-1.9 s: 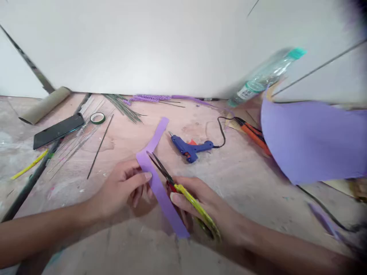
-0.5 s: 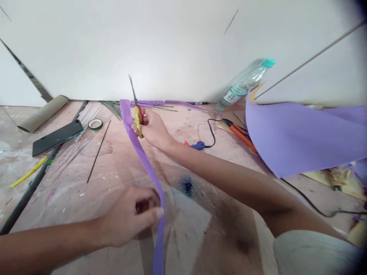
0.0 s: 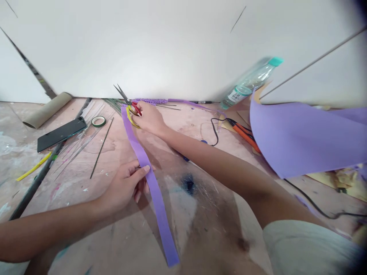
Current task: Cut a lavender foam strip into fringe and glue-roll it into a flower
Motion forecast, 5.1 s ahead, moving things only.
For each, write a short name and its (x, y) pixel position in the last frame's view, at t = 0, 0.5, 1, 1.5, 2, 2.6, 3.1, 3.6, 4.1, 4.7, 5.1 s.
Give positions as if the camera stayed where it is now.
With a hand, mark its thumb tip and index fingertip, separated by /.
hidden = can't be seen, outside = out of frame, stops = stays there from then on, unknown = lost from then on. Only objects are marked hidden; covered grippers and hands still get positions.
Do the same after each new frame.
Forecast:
lavender foam strip: (151, 180) (148, 171) (152, 168) (151, 171) (152, 175) (150, 171) (151, 176) (152, 178) (152, 180) (154, 184) (153, 185)
scissors with yellow and red handles: (130, 108) (170, 161) (172, 181) (170, 188) (169, 191) (168, 191) (168, 192) stops
left hand: (154, 165)/(153, 176) (146, 150)/(139, 170) (153, 160)/(149, 167) (154, 162)/(148, 170) (155, 167)/(153, 171) (154, 167)/(152, 175) (156, 169)/(152, 177) (157, 171)/(150, 184) (152, 167)/(147, 182) (152, 170)/(143, 188) (156, 172)/(152, 190)
right hand: (132, 114)/(136, 112) (159, 162)/(168, 179) (158, 182)/(177, 193) (156, 194)/(175, 198) (156, 198)/(175, 202) (157, 197)/(176, 204) (154, 196)/(176, 205) (153, 196)/(175, 206) (153, 197)/(176, 207) (152, 197)/(174, 206) (153, 200)/(168, 213)

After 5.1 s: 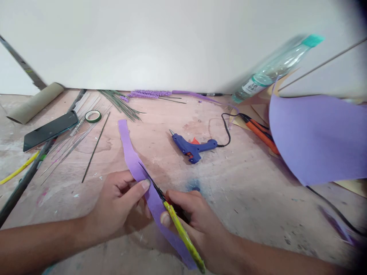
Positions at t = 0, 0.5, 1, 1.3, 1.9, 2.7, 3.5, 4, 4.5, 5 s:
lavender foam strip: (152, 196) (151, 196) (151, 197) (152, 198) (152, 200) (152, 200) (153, 204) (153, 207) (154, 208) (155, 210)
left hand: (155, 181)/(151, 202) (148, 176)/(147, 211) (150, 180)/(148, 221) (150, 183)/(148, 225) (153, 187)/(149, 231) (151, 180)/(144, 206) (153, 185)/(150, 216) (148, 186)/(141, 211) (146, 178)/(142, 200) (145, 183)/(142, 209)
right hand: (150, 218)/(169, 230) (151, 224)/(171, 232) (151, 225)/(163, 232) (150, 224)/(164, 234) (151, 221)/(170, 241) (149, 223)/(175, 228) (151, 221)/(173, 230) (149, 228)/(176, 230) (149, 224)/(177, 228) (152, 225)/(175, 234)

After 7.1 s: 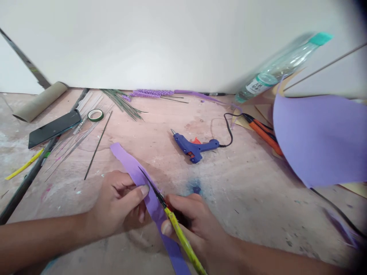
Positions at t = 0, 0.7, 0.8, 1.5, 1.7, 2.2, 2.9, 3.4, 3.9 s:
left hand: (149, 185)/(147, 211) (147, 181)/(145, 202) (147, 182)/(145, 204) (151, 187)/(148, 211) (152, 190)/(144, 215) (153, 191)/(147, 215) (149, 182)/(143, 204) (152, 189)/(146, 212) (144, 176)/(140, 192)
right hand: (151, 228)/(173, 231) (150, 229)/(178, 228) (150, 227)/(177, 228) (150, 230)/(176, 232) (151, 233)/(173, 233) (152, 229)/(177, 234) (152, 225)/(177, 227) (154, 225)/(171, 230) (151, 222)/(182, 225)

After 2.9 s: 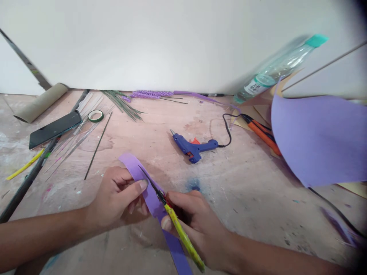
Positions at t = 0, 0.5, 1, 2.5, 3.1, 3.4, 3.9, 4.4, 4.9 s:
lavender foam strip: (155, 208) (156, 212) (153, 208) (156, 211) (157, 210) (157, 211) (154, 216) stops
left hand: (149, 181)/(143, 203) (152, 188)/(146, 211) (143, 175)/(140, 191) (147, 182)/(142, 202) (150, 184)/(145, 208) (150, 187)/(143, 211) (146, 186)/(135, 205) (146, 179)/(138, 201) (147, 185)/(134, 206)
right hand: (151, 223)/(177, 226) (153, 223)/(170, 229) (151, 220)/(181, 224) (156, 227)/(178, 229) (152, 224)/(175, 228) (155, 226)/(165, 230) (152, 227)/(179, 228) (155, 220)/(175, 225) (152, 226)/(178, 227)

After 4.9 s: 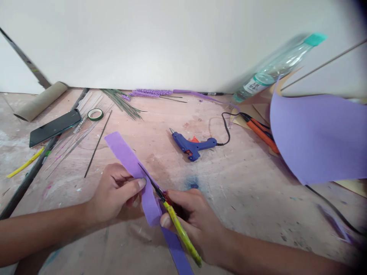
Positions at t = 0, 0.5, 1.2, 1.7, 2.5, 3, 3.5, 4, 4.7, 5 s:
lavender foam strip: (151, 209) (151, 214) (152, 210) (151, 209) (153, 216) (153, 218) (153, 218) (155, 221) (138, 217) (157, 223)
left hand: (146, 181)/(134, 203) (149, 186)/(134, 207) (145, 175)/(139, 192) (145, 177)/(135, 196) (148, 184)/(141, 202) (150, 186)/(144, 203) (147, 178)/(147, 196) (149, 181)/(139, 205) (147, 174)/(139, 192) (149, 180)/(143, 198)

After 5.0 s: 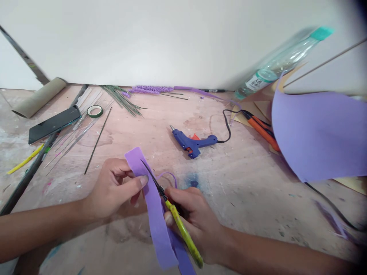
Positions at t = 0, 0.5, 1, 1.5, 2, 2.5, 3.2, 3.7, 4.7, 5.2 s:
lavender foam strip: (157, 219) (157, 222) (165, 222) (162, 225) (153, 227) (161, 227) (155, 228) (158, 229) (156, 229) (168, 226)
left hand: (149, 177)/(144, 195) (152, 184)/(142, 202) (148, 176)/(147, 192) (151, 180)/(144, 199) (146, 179)/(136, 201) (149, 180)/(139, 206) (153, 184)/(145, 211) (155, 184)/(147, 211) (153, 181)/(137, 205) (156, 180)/(154, 216)
right hand: (152, 218)/(177, 220) (152, 219)/(178, 223) (152, 212)/(176, 219) (151, 217)/(182, 219) (154, 230)/(183, 225) (153, 223)/(177, 224) (159, 221)/(181, 219) (160, 220)/(179, 218) (154, 220)/(178, 218) unknown

